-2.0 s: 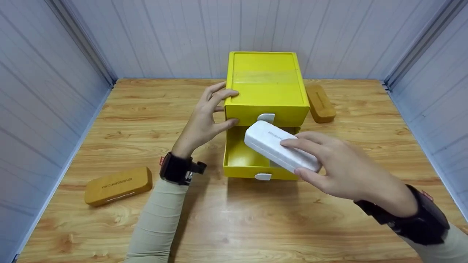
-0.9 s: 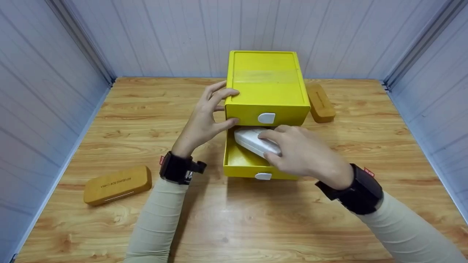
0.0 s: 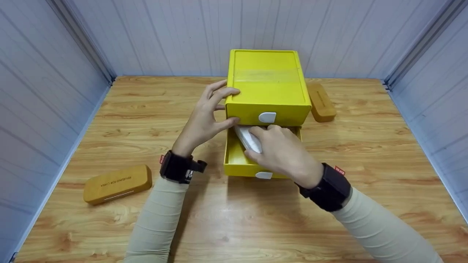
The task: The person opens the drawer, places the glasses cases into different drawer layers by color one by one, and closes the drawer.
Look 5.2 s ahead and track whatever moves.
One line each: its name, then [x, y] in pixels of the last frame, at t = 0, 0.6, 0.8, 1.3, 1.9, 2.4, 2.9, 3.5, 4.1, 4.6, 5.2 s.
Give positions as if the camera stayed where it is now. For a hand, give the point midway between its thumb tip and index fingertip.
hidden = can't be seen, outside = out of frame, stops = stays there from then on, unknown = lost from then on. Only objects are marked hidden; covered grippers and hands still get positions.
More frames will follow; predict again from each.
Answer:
white glasses case: [249, 140] [244, 141] [242, 142] [238, 145] [240, 145] [240, 145] [240, 145] [240, 145] [240, 145] [241, 144] [241, 135]
yellow drawer with white handle: [263, 156] [263, 156] [263, 156] [263, 156] [263, 156] [263, 156] [263, 156] [263, 156] [263, 156] [265, 153] [265, 145]
right hand: [246, 142] [240, 143] [236, 143] [234, 145] [239, 143] [253, 164] [253, 188] [254, 189] [256, 176] [258, 172] [259, 155]

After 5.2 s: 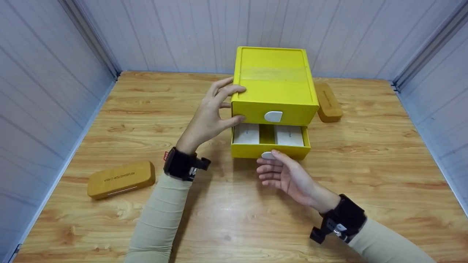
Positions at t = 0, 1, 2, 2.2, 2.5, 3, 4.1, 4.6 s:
yellow drawer with white handle: [270, 144] [269, 135] [268, 132] stops
right hand: [263, 154] [262, 140] [262, 134] [262, 133] [261, 134] [261, 142] [269, 154] [263, 153]

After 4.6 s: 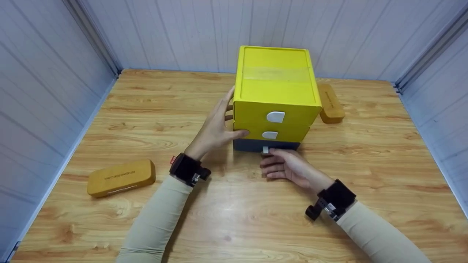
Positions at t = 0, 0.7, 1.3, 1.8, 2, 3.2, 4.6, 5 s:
dark blue drawer with pull tab: [266, 146] [266, 146] [266, 148] [266, 151] [266, 152] [266, 158] [266, 165] [266, 167]
right hand: [264, 153] [259, 151] [258, 157] [258, 162] [258, 165] [258, 179] [257, 194] [257, 198]

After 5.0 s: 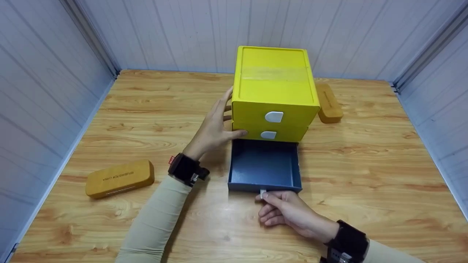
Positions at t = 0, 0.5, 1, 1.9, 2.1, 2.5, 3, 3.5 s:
right hand: [256, 198] [255, 201] [256, 203] [265, 218] [280, 209] [317, 154] [330, 116] [327, 102]

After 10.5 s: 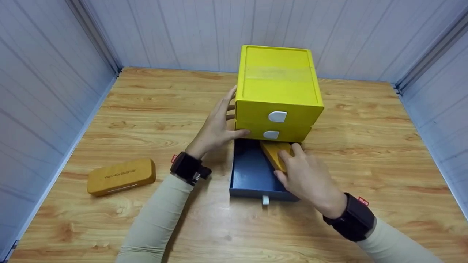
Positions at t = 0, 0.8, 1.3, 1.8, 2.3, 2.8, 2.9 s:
right hand: [277, 163] [275, 165] [277, 168] [289, 152] [307, 132] [299, 120] [296, 121]

